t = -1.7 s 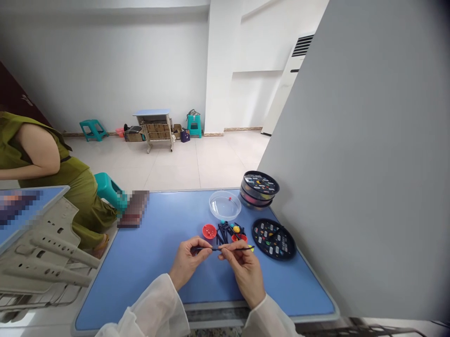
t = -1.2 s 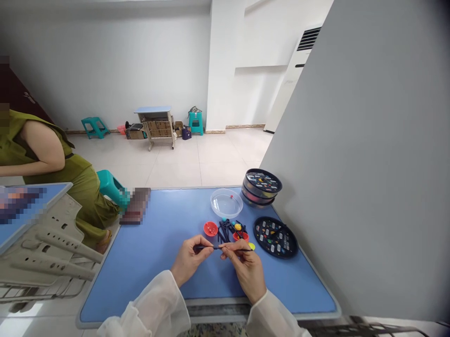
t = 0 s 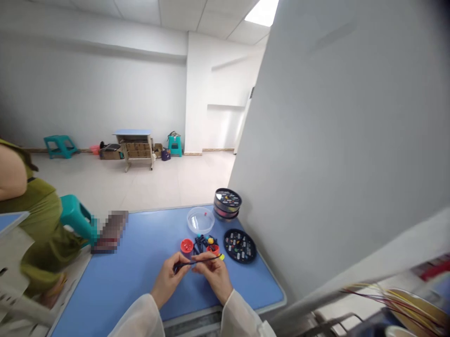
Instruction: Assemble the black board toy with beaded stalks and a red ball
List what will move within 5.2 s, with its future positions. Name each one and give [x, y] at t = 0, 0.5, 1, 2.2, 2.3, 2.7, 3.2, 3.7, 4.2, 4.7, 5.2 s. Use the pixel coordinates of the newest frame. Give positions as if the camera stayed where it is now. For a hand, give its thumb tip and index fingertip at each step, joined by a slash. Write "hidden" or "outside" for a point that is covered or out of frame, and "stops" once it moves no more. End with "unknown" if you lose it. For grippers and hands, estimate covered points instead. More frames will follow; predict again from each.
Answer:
round black planet board: [240, 246] [240, 246] [240, 246] [240, 246] [240, 246] [140, 274] [138, 274] [134, 274] stops
long curved black stalk: [198, 261] [275, 254] [271, 249] [155, 242] [155, 244] [154, 250] stops
black plastic tube: hidden hidden hidden hidden hidden hidden hidden hidden [194, 257] [184, 270] [182, 270]
thin curved black rod: hidden hidden hidden hidden hidden hidden hidden hidden [230, 258] [215, 266] [215, 263]
left hand: [192, 264]/[189, 266] [246, 232]/[251, 231] [248, 235]/[254, 233] [134, 259]/[138, 259] [135, 261]/[137, 263] [136, 268]/[134, 272] [136, 270]/[132, 256] [204, 247]/[203, 250] [198, 258]/[201, 256] [187, 269]/[190, 267] [185, 268]/[188, 266]
right hand: [198, 261]/[198, 260] [268, 251]/[268, 247] [269, 247]/[268, 243] [147, 245]/[156, 236] [147, 247]/[155, 239] [146, 252]/[153, 241] [210, 255]/[208, 258] [220, 258]/[215, 258] [222, 260]/[213, 254] [206, 267]/[197, 260] [214, 269]/[199, 256]

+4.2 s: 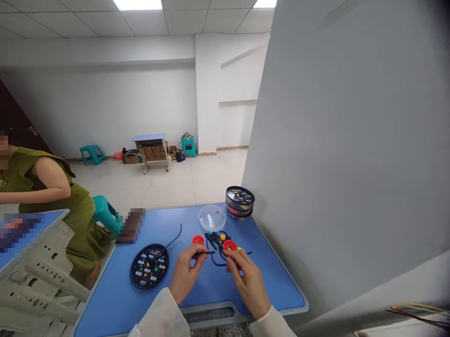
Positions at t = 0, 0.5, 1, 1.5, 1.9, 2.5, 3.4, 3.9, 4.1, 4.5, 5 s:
black plastic tube: [203, 253] [194, 264] [192, 264] [197, 269] [196, 268] [193, 264] [195, 266] stops
thin curved black rod: [238, 256] [223, 262] [224, 260] [223, 261] [218, 261] [214, 259] hidden hidden hidden hidden hidden
left hand: [207, 254]/[210, 252] [197, 263]/[200, 262] [194, 262]/[198, 261] [201, 269]/[206, 267] [201, 270]/[206, 267] [196, 264]/[200, 262] [198, 263]/[200, 265] [198, 262]/[200, 265] [198, 262]/[200, 265] [199, 262]/[201, 265] [201, 262]/[204, 267]
right hand: [230, 256]/[221, 251] [214, 263]/[206, 256] [223, 266]/[208, 252] [212, 264]/[202, 261] [209, 264]/[200, 263] [227, 251]/[220, 244] [212, 260]/[214, 259] [212, 260]/[213, 259] [213, 259]/[214, 258] [214, 260]/[214, 259] [210, 262]/[212, 262]

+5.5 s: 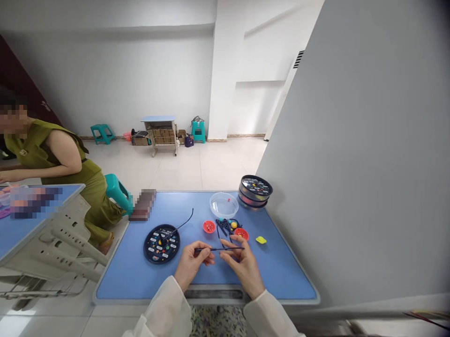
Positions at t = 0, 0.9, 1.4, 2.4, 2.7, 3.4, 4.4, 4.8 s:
black plastic tube: [206, 249] [203, 252] [189, 251] [167, 226] [169, 227] [168, 236] [170, 235] [172, 233]
thin curved black rod: [231, 249] [226, 250] [213, 246] [191, 218] [190, 218] [186, 221] [190, 229] [189, 228]
left hand: [212, 246]/[211, 250] [209, 247]/[209, 251] [184, 259]/[184, 245] [154, 228]/[158, 225] [157, 229]/[161, 226] [161, 237]/[162, 239] [161, 240]/[163, 238] [163, 237]/[164, 235]
right hand: [222, 253]/[229, 237] [219, 246]/[221, 263] [205, 243]/[208, 261] [178, 217]/[179, 221] [178, 216]/[181, 221] [176, 220]/[182, 219] [224, 235]/[223, 233] [191, 224]/[192, 221]

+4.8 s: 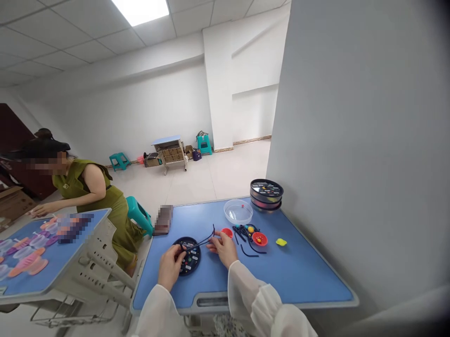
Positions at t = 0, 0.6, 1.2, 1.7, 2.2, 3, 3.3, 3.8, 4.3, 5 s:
black plastic tube: hidden hidden hidden hidden hidden hidden [241, 255] [229, 248] [222, 247] [225, 251]
black post with knob end: hidden hidden hidden [243, 239] [241, 254] [231, 255] stops
wide red half-ball shell: [259, 240] [259, 240] [259, 240] [259, 240] [259, 240] [268, 244] [265, 242] stops
small yellow ball: [251, 229] [251, 229] [251, 229] [251, 229] [251, 229] [251, 229] [251, 229] [251, 229] [250, 244] [238, 234]
left hand: [184, 250]/[186, 248] [186, 247]/[186, 246] [203, 254]/[204, 250] [244, 245]/[251, 240] [241, 252]/[244, 253] [229, 254]/[232, 251] [241, 260]/[243, 249] [227, 248]/[229, 246] [222, 248]/[223, 246] [226, 251]/[228, 243]
right hand: [209, 235]/[210, 232] [236, 243]/[232, 240] [254, 238]/[250, 241] [267, 245]/[261, 244] [254, 241]/[249, 239] [260, 239]/[254, 238] [251, 258]/[245, 256] [270, 230]/[264, 229] [256, 240]/[255, 241] [258, 238]/[255, 240]

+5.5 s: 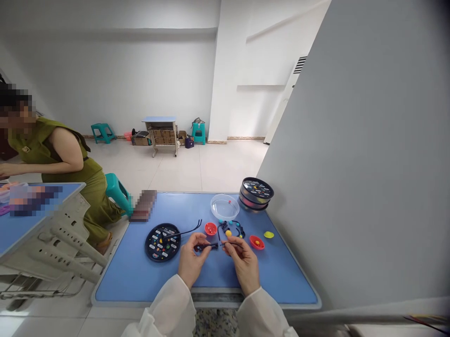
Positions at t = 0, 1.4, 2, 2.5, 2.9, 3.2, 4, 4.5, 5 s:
short curved black rod: [229, 242] [228, 243] [234, 245] [231, 243] [230, 243] [231, 246] stops
left hand: [210, 245]/[208, 237] [214, 246]/[218, 247] [207, 243]/[208, 241] [211, 242]/[210, 242] [214, 244]/[208, 241] [215, 244]/[206, 238] [215, 247]/[213, 243] stops
right hand: [227, 242]/[227, 238] [226, 241]/[223, 238] [231, 243]/[226, 240] [238, 244]/[232, 241] [235, 240]/[232, 241] [230, 246]/[231, 243] [227, 248]/[226, 247] [228, 250]/[225, 250] [227, 249]/[225, 243]

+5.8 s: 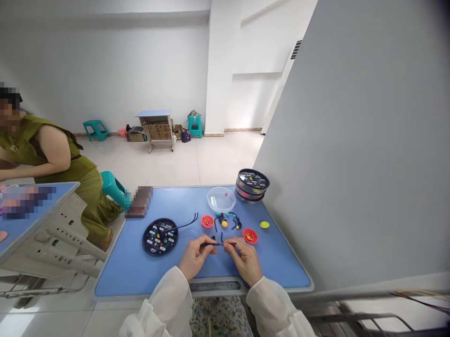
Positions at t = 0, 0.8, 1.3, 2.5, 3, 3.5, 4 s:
black plastic tube: [211, 244] [212, 244] [205, 244] [164, 222] [163, 231] [171, 232] [172, 230]
short curved black rod: [229, 244] [230, 244] [228, 243] [183, 217] [181, 223] [191, 227] [194, 225]
left hand: [215, 244]/[218, 244] [216, 244]/[219, 245] [204, 248]/[201, 239] [160, 221]/[162, 219] [160, 229]/[160, 230] stops
right hand: [224, 242]/[222, 248] [223, 241]/[221, 248] [222, 242]/[219, 248] [175, 213]/[179, 215] [172, 221]/[180, 216] [185, 246]/[182, 232] [188, 229]/[183, 226]

